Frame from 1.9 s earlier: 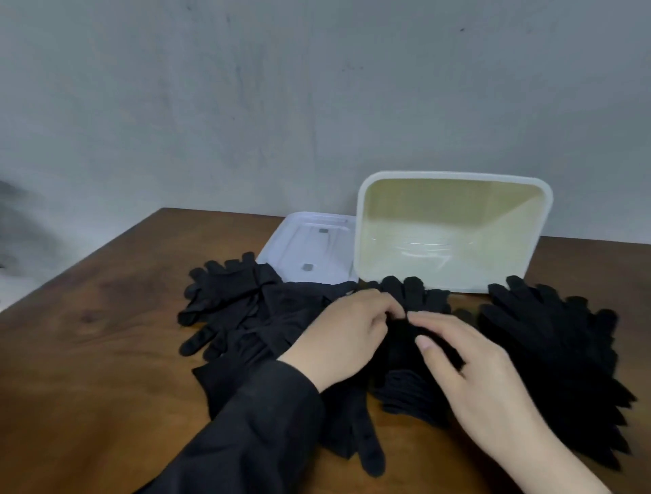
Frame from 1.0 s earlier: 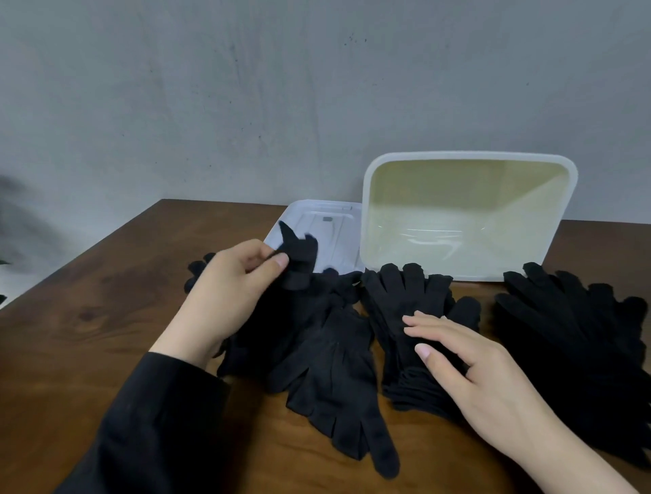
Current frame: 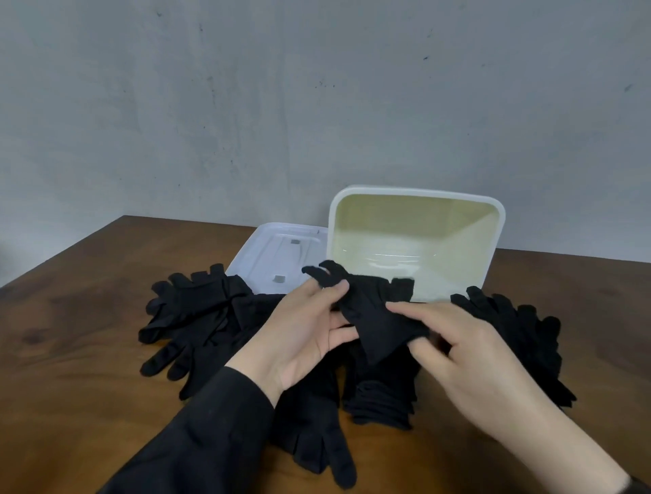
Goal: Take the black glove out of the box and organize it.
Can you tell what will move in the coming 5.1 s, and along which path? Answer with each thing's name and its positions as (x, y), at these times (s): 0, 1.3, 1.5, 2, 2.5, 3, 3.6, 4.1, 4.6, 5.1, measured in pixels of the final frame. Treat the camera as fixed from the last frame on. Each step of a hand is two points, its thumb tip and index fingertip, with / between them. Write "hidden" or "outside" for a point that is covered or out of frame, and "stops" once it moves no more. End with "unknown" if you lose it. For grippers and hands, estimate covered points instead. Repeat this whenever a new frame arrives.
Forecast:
black knit glove: (371, 309) (378, 337) stops
black knit glove: (310, 418) (310, 418) (310, 418) (301, 398) (303, 315) (425, 266) (535, 229) (507, 355) stops
left hand: (347, 279)/(363, 277) (239, 275)/(246, 267) (260, 300)/(257, 299) (318, 356)/(315, 332) (296, 275)/(297, 235) (377, 305)/(382, 294) (389, 345)/(396, 332) (389, 346)/(393, 337) (325, 305)/(342, 303) (260, 356)/(246, 343)
right hand: (410, 337)/(384, 303) (385, 392)/(359, 360) (386, 392)/(360, 363) (386, 392)/(360, 363) (386, 375)/(379, 319) (457, 210)/(459, 219) (595, 193)/(578, 195) (528, 390)/(502, 362) (393, 362)/(370, 338) (388, 370)/(366, 355)

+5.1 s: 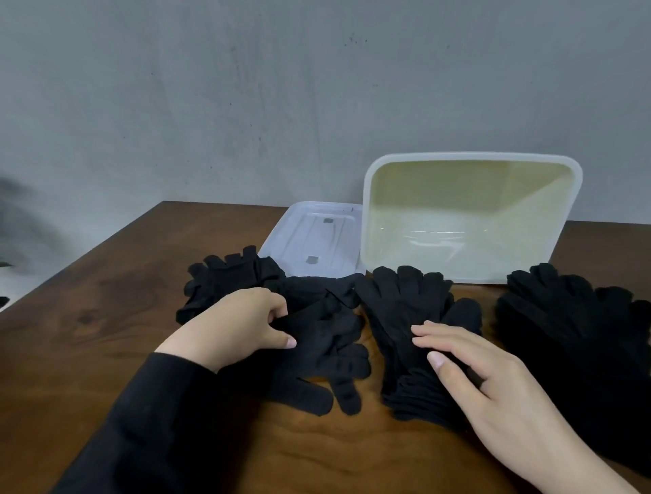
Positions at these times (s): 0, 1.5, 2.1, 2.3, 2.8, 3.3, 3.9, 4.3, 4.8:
black knit glove: (295, 356) (428, 224) (421, 317) (419, 321) (426, 319) stops
black knit glove: (320, 311) (320, 311) (320, 311) (320, 311) (320, 311) (320, 311) (315, 335) (317, 293) (370, 293)
left hand: (294, 340)/(279, 327) (339, 252)/(360, 266) (406, 309)/(404, 304) (405, 312)/(406, 288) (404, 286)/(414, 257) (280, 269)/(277, 275) (302, 301)/(306, 296) (302, 253)/(309, 239) (354, 288)/(358, 256)
right hand: (435, 360)/(409, 342) (472, 169)/(472, 191) (420, 369)/(408, 355) (448, 316)/(418, 325) (426, 339)/(406, 327) (426, 354)/(399, 322) (422, 354)/(398, 326) (420, 350)/(402, 309) (395, 235)/(401, 247)

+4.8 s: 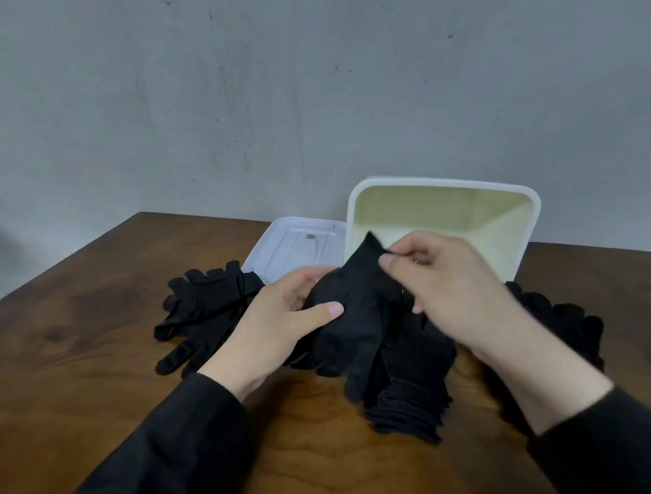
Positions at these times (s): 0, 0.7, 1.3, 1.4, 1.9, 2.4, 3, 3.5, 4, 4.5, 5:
black knit glove: (356, 311) (525, 265) (544, 356) stops
black knit glove: hidden (310, 320) (310, 320) (310, 320) (310, 320) (283, 317) (304, 263) (378, 312) (425, 278) (426, 240) (395, 333)
left hand: (340, 306)/(345, 275) (351, 312)/(363, 316) (352, 316)/(364, 319) (365, 327)/(378, 321) (394, 361)/(407, 338) (261, 303)/(280, 283) (285, 257)/(303, 249) (344, 291)/(370, 288) (330, 287)/(353, 283) (299, 284)/(317, 278) (369, 316)/(378, 307)
right hand: (380, 256)/(385, 268) (554, 206)/(535, 206) (564, 398)/(538, 371) (569, 396)/(543, 368) (574, 380)/(539, 367) (408, 376)/(383, 354) (408, 371)/(382, 348) (397, 377)/(378, 322) (443, 270)/(449, 265) (460, 182)/(449, 182) (404, 383)/(391, 365)

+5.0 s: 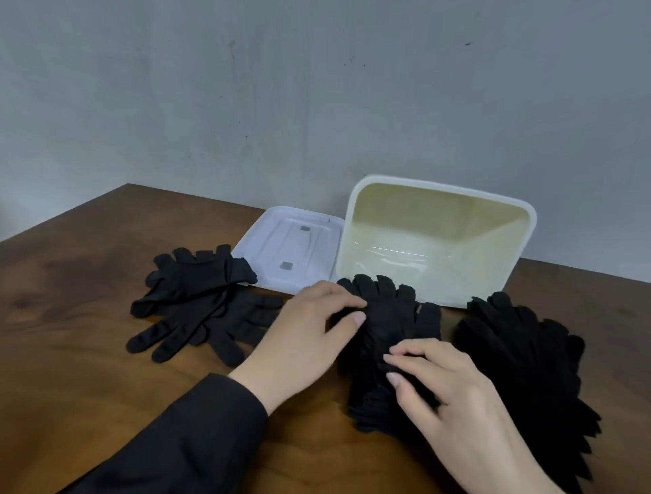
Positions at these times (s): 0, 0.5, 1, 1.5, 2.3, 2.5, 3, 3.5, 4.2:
black knit glove: (185, 277) (185, 277) (190, 276) (243, 233) (420, 291) (522, 293) (525, 366) (511, 360) (511, 360)
left hand: (361, 312)/(370, 305) (331, 297)/(337, 293) (188, 272)/(193, 254) (219, 202)/(229, 196) (373, 268)/(379, 270) (390, 320)/(402, 304) (394, 345)/(404, 335) (395, 347)/(401, 340) (279, 271)/(274, 258)
right hand: (390, 382)/(378, 363) (382, 377)/(361, 339) (382, 379)/(361, 341) (385, 381)/(361, 341) (481, 252)/(485, 257) (576, 226)/(578, 230) (552, 385)/(535, 363) (553, 408)/(531, 398) (396, 358)/(372, 344)

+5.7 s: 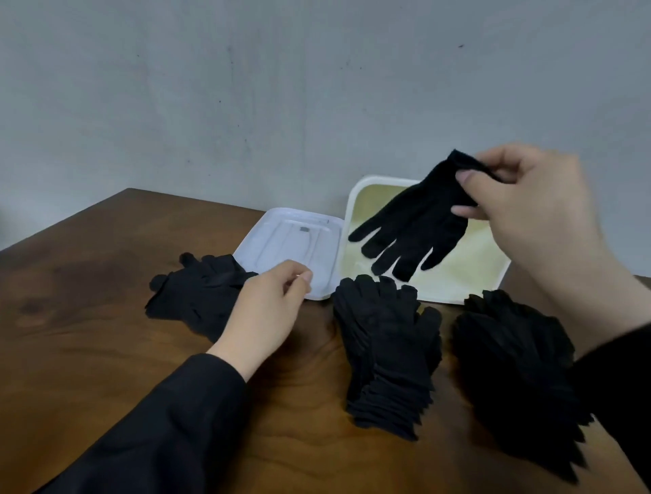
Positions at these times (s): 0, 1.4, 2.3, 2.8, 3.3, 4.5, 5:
black knit glove: (419, 219) (403, 318) stops
black knit glove: (209, 306) (222, 312) (436, 321) (498, 294) (587, 235) (524, 351) (524, 351)
black knit glove: (185, 290) (185, 290) (185, 290) (185, 290) (185, 290) (185, 290) (214, 289)
left hand: (305, 272)/(314, 278) (188, 291)/(165, 281) (424, 327)/(449, 286) (409, 327)/(418, 326) (418, 349)/(424, 333) (225, 300)/(214, 286) (214, 298)/(212, 308)
right hand: (463, 169)/(460, 168) (393, 371)/(370, 337) (431, 335)/(409, 308) (537, 271)/(524, 271) (648, 211)/(625, 209) (409, 362)/(386, 344) (409, 370)/(387, 344)

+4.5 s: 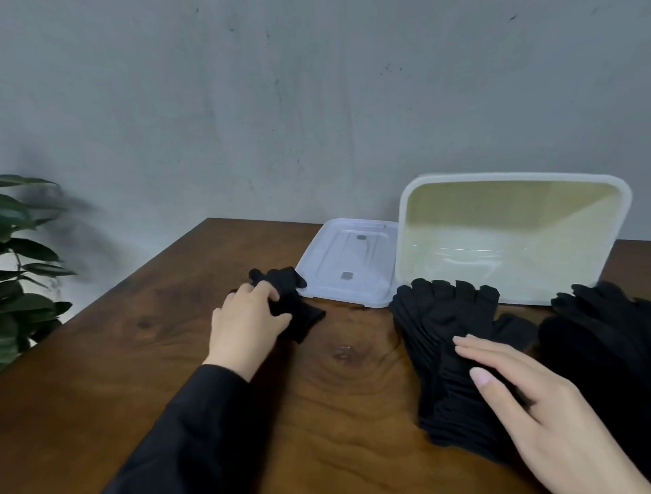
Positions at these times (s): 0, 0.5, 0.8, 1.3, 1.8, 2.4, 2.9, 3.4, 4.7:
black knit glove: (277, 306) (277, 302) (313, 259) (443, 302) (486, 222) (460, 333) stops
black knit glove: (297, 314) (297, 314) (297, 314) (297, 314) (297, 314) (288, 306) (317, 291) (507, 315) outside
left hand: (289, 312)/(279, 299) (280, 310)/(280, 320) (289, 247)/(308, 243) (422, 292)/(433, 305) (323, 259)/(344, 270) (340, 334)/(321, 318) (318, 287)/(320, 286) (487, 301)/(502, 282) (522, 389)/(516, 346)
right hand: (479, 372)/(452, 351) (480, 380)/(453, 352) (485, 366)/(462, 333) (445, 296)/(440, 294) (516, 226)/(501, 222) (472, 404)/(454, 372) (495, 370)/(467, 350) (508, 309)/(491, 301) (607, 409)/(564, 370)

